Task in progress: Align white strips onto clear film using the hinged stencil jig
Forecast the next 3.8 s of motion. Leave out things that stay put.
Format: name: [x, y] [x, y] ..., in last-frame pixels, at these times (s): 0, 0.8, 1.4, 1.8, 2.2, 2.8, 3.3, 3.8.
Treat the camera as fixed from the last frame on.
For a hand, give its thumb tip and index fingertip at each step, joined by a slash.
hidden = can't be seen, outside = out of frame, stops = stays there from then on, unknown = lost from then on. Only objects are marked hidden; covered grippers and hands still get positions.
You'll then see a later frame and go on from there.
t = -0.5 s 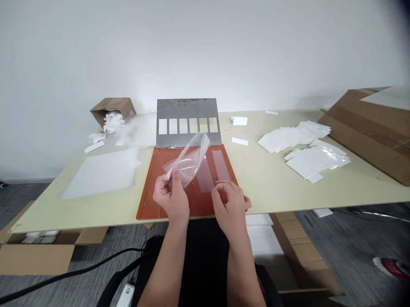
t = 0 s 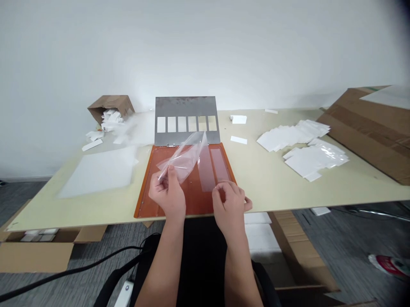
clear plastic film sheet: [181, 160] [177, 161] [165, 162] [161, 164] [160, 164] [128, 163] [131, 164] [143, 165]
left hand: [170, 167]/[172, 172] [171, 166]/[171, 168] [154, 171]/[153, 174] [147, 173]/[147, 177] [146, 173]/[146, 178] [107, 181]/[105, 190] [112, 181]/[111, 189] [125, 180]/[124, 185]
right hand: [219, 191]/[214, 193] [221, 194]/[219, 197] [219, 191]/[213, 189] [213, 188]/[208, 180] [205, 193]/[192, 184] [194, 184]/[191, 180] [198, 186]/[191, 186] [202, 183]/[197, 180]

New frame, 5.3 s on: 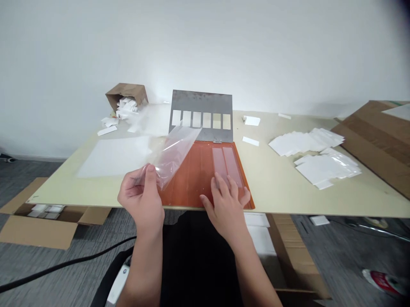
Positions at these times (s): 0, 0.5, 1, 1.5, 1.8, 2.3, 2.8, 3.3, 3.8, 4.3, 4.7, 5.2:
clear plastic film sheet: [169, 156] [170, 156] [171, 156] [171, 154] [168, 154] [172, 155] [182, 153] [181, 153] [183, 150] [186, 149] [192, 146] [196, 147]
translucent white strip: hidden hidden hidden [184, 150] [180, 150] [186, 152] [198, 149] [196, 150] [197, 150] [198, 149] [200, 147] [202, 147]
left hand: [152, 166]/[151, 170] [152, 166]/[152, 170] [154, 166]/[153, 171] [153, 166]/[149, 168] [159, 167]/[156, 169] [157, 168]/[167, 168] [165, 170]/[170, 168] [168, 169]/[175, 169] [169, 169]/[177, 169] [172, 170]/[179, 169] [185, 176]/[188, 171] [187, 177]/[191, 171]
right hand: [202, 196]/[205, 183] [186, 206]/[195, 185] [172, 218]/[177, 192] [178, 206]/[175, 212] [178, 184]/[185, 184] [187, 181]/[190, 178] [196, 182]/[193, 185] [194, 183]/[196, 183] [203, 185]/[196, 184] [203, 186]/[198, 184] [207, 185]/[203, 186] [208, 188]/[203, 185]

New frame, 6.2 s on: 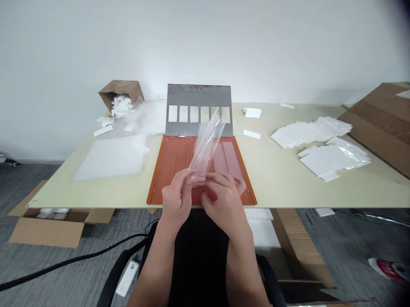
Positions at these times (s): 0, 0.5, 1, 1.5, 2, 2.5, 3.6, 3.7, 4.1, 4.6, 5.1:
clear plastic film sheet: [206, 148] [209, 146] [207, 146] [212, 147] [187, 147] [184, 163] [167, 157] [166, 157] [174, 157] [177, 155] [178, 151]
translucent white strip: [206, 148] [207, 148] [203, 148] [208, 148] [203, 141] [195, 158] [183, 148] [182, 148] [188, 146] [192, 145] [192, 139]
left hand: [189, 180]/[195, 172] [191, 181]/[196, 172] [195, 182]/[196, 172] [198, 184]/[200, 175] [195, 177]/[197, 175] [201, 187]/[196, 175] [201, 184]/[206, 182] [201, 184]/[206, 182] [202, 186]/[210, 183] stops
right hand: [208, 192]/[198, 189] [206, 190]/[201, 189] [208, 188]/[204, 188] [210, 187]/[206, 188] [209, 186]/[203, 179] [207, 187]/[197, 180] [207, 187]/[202, 184] [208, 187]/[202, 185] [213, 185]/[207, 185] [212, 184]/[206, 183] [208, 186]/[208, 183]

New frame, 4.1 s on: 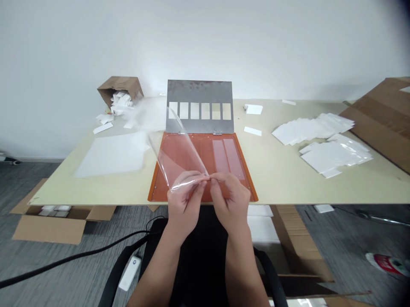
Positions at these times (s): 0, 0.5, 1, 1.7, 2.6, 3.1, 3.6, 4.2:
clear plastic film sheet: [176, 153] [178, 151] [179, 147] [190, 130] [206, 131] [208, 130] [204, 135] [183, 158]
translucent white strip: [190, 142] [193, 141] [193, 136] [207, 128] [225, 140] [227, 139] [223, 144] [204, 163]
left hand: [204, 183]/[212, 179] [202, 182]/[209, 180] [202, 182]/[210, 182] [203, 187]/[212, 186] [207, 187]/[214, 189] [207, 186]/[214, 187] [207, 186]/[213, 187] [184, 169]/[182, 176]

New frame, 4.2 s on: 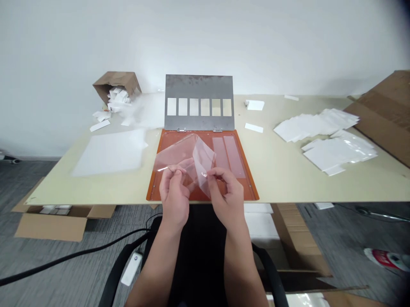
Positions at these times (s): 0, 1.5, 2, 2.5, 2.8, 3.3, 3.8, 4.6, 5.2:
clear plastic film sheet: [181, 157] [167, 150] [153, 150] [146, 155] [136, 153] [150, 155] [169, 154] [164, 157] [165, 156]
translucent white strip: [203, 162] [203, 166] [216, 178] [209, 166] [208, 159] stops
translucent white strip: [183, 166] [176, 161] [175, 159] [172, 163] [166, 157] [175, 160] [194, 152] [186, 148] [186, 148]
left hand: [182, 168]/[181, 175] [165, 155]/[147, 140] [157, 156]/[138, 139] [156, 159]/[134, 142] [162, 169]/[130, 141] [152, 164]/[141, 149] [177, 170]/[163, 155] [183, 177]/[168, 167] [182, 177]/[168, 167]
right hand: [212, 177]/[207, 176] [220, 189]/[210, 184] [230, 198]/[220, 193] [220, 190]/[212, 184] [217, 183]/[211, 176] [213, 179]/[210, 172] [178, 188]/[187, 177] [191, 186]/[184, 179] [189, 187]/[186, 180]

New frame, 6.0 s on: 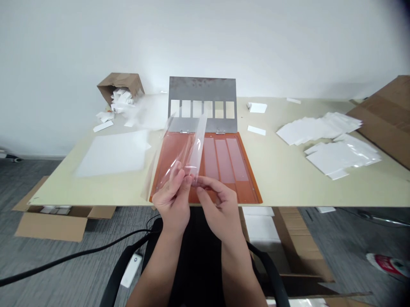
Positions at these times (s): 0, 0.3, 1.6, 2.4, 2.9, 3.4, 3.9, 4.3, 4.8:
clear plastic film sheet: [176, 155] [174, 155] [166, 158] [80, 50] [148, 106] stops
translucent white strip: [199, 148] [198, 148] [194, 159] [197, 172] [198, 172] [197, 172] [197, 168] [197, 162] [197, 156]
left hand: [190, 181]/[182, 172] [189, 181]/[182, 173] [169, 163]/[161, 150] [115, 75]/[96, 48] [157, 121]/[145, 111] [176, 136]/[178, 130] [200, 179]/[201, 168] [202, 177]/[203, 169] [206, 175]/[205, 164]
right hand: [200, 188]/[193, 181] [198, 189]/[195, 179] [196, 184]/[193, 183] [207, 194]/[205, 197] [207, 192]/[201, 186] [203, 189]/[199, 188] [217, 183]/[222, 172] [217, 185]/[222, 172] [218, 187]/[223, 173]

